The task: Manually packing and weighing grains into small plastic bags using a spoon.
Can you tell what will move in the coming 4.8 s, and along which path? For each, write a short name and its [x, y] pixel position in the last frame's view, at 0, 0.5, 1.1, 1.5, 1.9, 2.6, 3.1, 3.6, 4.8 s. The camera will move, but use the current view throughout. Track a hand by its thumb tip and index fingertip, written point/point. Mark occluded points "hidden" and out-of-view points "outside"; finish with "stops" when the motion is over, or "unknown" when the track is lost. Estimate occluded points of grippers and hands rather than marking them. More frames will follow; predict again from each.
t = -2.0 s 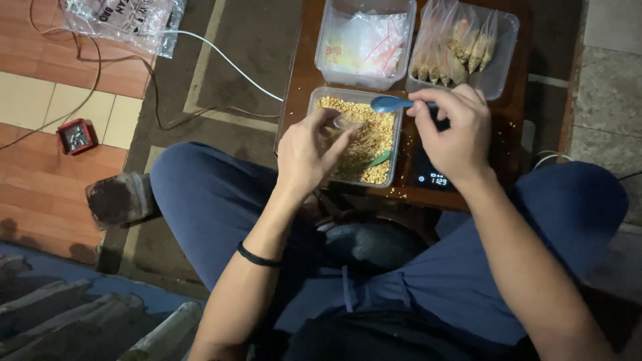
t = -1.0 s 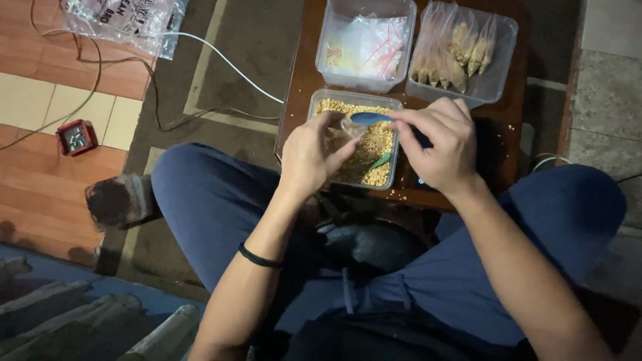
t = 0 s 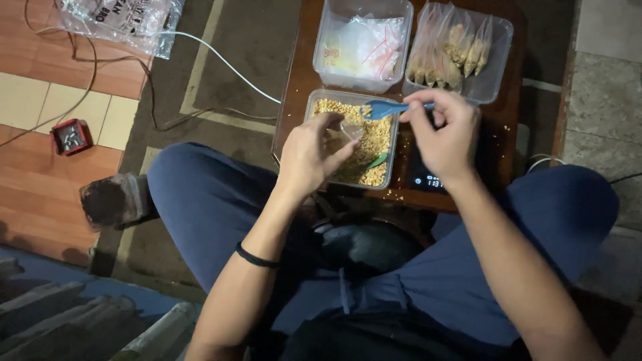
blue plastic spoon: [393, 107] [385, 124] [402, 105] [389, 107] [376, 125] [381, 115] [382, 131] [397, 108] [391, 114]
small clear plastic bag: [347, 131] [339, 124] [346, 131] [341, 128] [338, 123] [346, 128] [338, 124] [345, 131] [343, 129]
left hand: [356, 147]/[343, 120] [350, 132]/[337, 118] [356, 144]/[341, 118] [355, 139]/[337, 117] [350, 131]/[333, 115] [354, 143]/[342, 118] [347, 133]/[335, 116] [355, 144]/[342, 120] [352, 139]/[338, 117]
right hand: [414, 104]/[404, 102] [398, 121]/[394, 119] [419, 102]/[408, 99] [411, 110]/[401, 105] [384, 125]/[380, 124] [397, 114]/[390, 110] [391, 127]/[388, 125] [418, 104]/[406, 99] [406, 109]/[396, 106]

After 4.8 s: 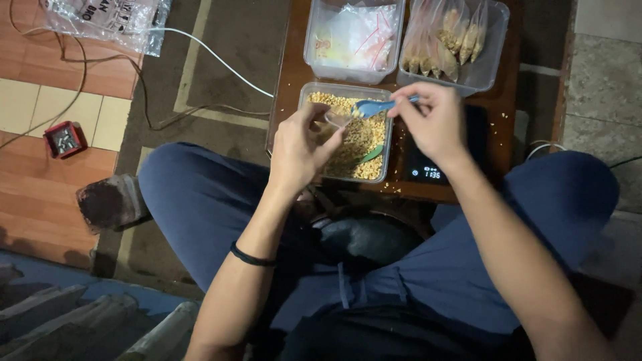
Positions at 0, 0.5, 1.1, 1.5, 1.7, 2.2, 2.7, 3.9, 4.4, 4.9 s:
blue plastic spoon: [383, 105] [387, 99] [382, 108] [360, 114] [384, 97] [368, 124] [395, 96] [387, 117] [374, 109] [369, 131]
right hand: [398, 100]/[388, 97] [404, 98]/[396, 93] [394, 105]/[384, 102] [377, 116]/[368, 112] [404, 98]/[395, 92] [373, 121]/[369, 120] [417, 91]/[404, 86] [400, 107]/[390, 105] [393, 109]/[382, 105] [384, 127]/[381, 127]

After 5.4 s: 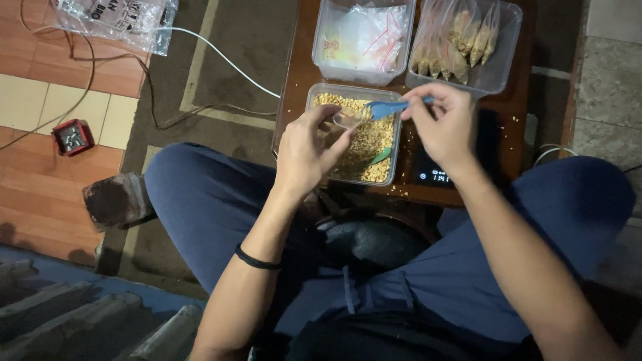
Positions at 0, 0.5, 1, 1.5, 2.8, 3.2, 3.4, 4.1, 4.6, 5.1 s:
blue plastic spoon: [395, 106] [393, 100] [375, 125] [381, 104] [390, 134] [378, 136] [390, 126] [394, 112] [377, 135] [387, 110]
small clear plastic bag: [343, 122] [341, 119] [337, 120] [343, 121] [325, 111] [329, 113] [341, 123] [338, 120] [329, 113] [348, 127]
left hand: [353, 134]/[337, 111] [347, 129]/[336, 109] [350, 129]/[335, 110] [355, 133]/[338, 108] [338, 117]/[325, 101] [340, 120]/[328, 103] [348, 135]/[337, 110] [349, 130]/[337, 109] [342, 120]/[328, 106] [357, 142]/[346, 116]
right hand: [414, 99]/[401, 96] [412, 97]/[403, 93] [384, 121]/[380, 121] [402, 101]/[393, 99] [401, 125]/[399, 125] [387, 131]/[382, 133] [403, 116]/[395, 116] [414, 106]/[408, 105] [387, 128]/[383, 127] [406, 106]/[396, 105]

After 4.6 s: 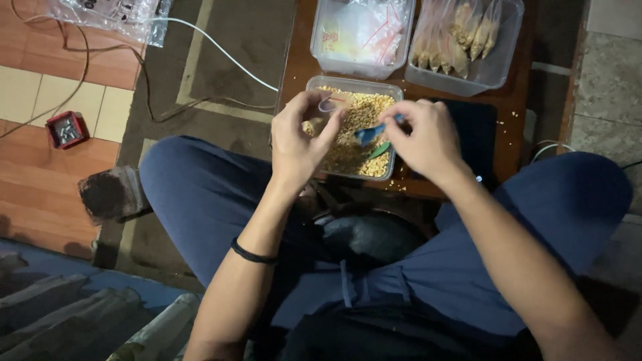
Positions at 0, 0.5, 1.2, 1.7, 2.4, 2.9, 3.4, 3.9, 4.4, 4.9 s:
blue plastic spoon: [377, 129] [387, 104] [374, 134] [402, 99] [378, 117] [367, 131] [401, 92] [406, 93] [387, 118] [382, 138]
small clear plastic bag: [329, 106] [348, 121] [335, 111] [342, 120] [320, 105] [324, 105] [342, 119] [337, 115] stops
green plastic spoon: [379, 150] [379, 150] [379, 150] [379, 150] [379, 150] [379, 150] [379, 150] [379, 150] [379, 150] [366, 137]
left hand: [342, 113]/[328, 99] [356, 137]/[346, 109] [343, 119]/[332, 99] [349, 135]/[340, 108] [333, 108]/[323, 95] [335, 109]/[325, 93] [354, 132]/[340, 105] [347, 123]/[337, 101] stops
right hand: [387, 123]/[383, 121] [407, 101]/[397, 99] [386, 127]/[383, 128] [420, 93]/[407, 92] [392, 112]/[388, 113] [380, 123]/[375, 124] [424, 85]/[409, 83] [417, 91]/[412, 88] [400, 108]/[393, 111] [394, 129]/[389, 129]

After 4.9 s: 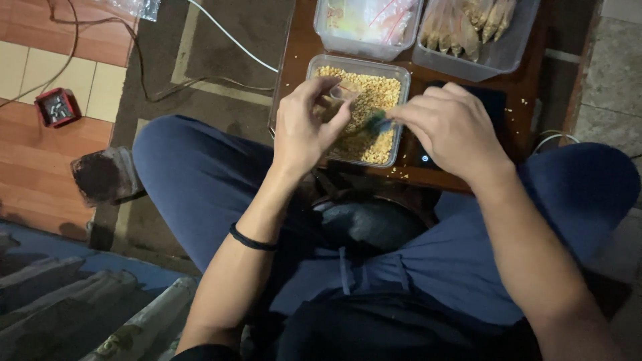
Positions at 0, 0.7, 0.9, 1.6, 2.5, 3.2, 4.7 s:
blue plastic spoon: [387, 123] [398, 115] [398, 115] [410, 86] [395, 105] [388, 114] [401, 110]
small clear plastic bag: [339, 98] [339, 99] [337, 98] [349, 104] [330, 88] [339, 98] [347, 106]
green plastic spoon: [371, 122] [358, 100] stops
left hand: [348, 107]/[339, 82] [350, 105]/[337, 85] [350, 107]/[339, 86] [354, 121]/[346, 91] [353, 99]/[341, 68] [358, 113]/[340, 67] [357, 119]/[346, 74]
right hand: [400, 114]/[395, 115] [405, 103]/[404, 105] [408, 105]/[406, 107] [425, 79]/[416, 75] [411, 99]/[405, 92] [402, 104]/[394, 102] [414, 99]/[404, 96]

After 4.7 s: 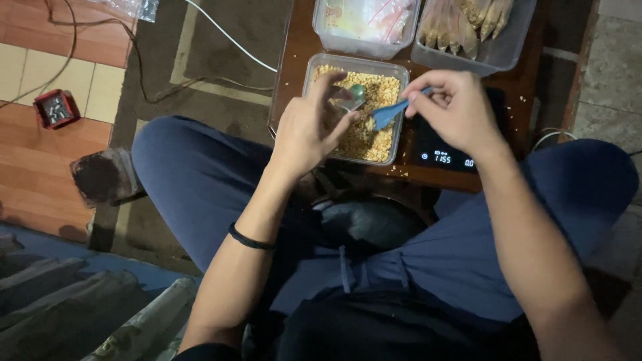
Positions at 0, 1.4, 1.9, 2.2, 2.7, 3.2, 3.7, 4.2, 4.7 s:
blue plastic spoon: [398, 107] [377, 121] [404, 83] [380, 84] [366, 128] [381, 117] [380, 87] [381, 125] [375, 133]
small clear plastic bag: [344, 103] [337, 94] [346, 104] [342, 104] [329, 97] [333, 102] [345, 103] [335, 100] [336, 99]
left hand: [354, 116]/[342, 72] [353, 106]/[338, 78] [350, 122]/[344, 85] [357, 120]/[349, 86] [348, 102]/[332, 81] [351, 110]/[338, 82] [349, 120]/[342, 85] [347, 112]/[338, 86] [350, 112]/[339, 83]
right hand: [412, 96]/[401, 93] [386, 116]/[379, 116] [424, 79]/[415, 72] [405, 80]/[397, 82] [377, 121]/[370, 120] [396, 109]/[387, 110] [400, 84]/[389, 79] [390, 115]/[384, 116] [381, 125]/[373, 125]

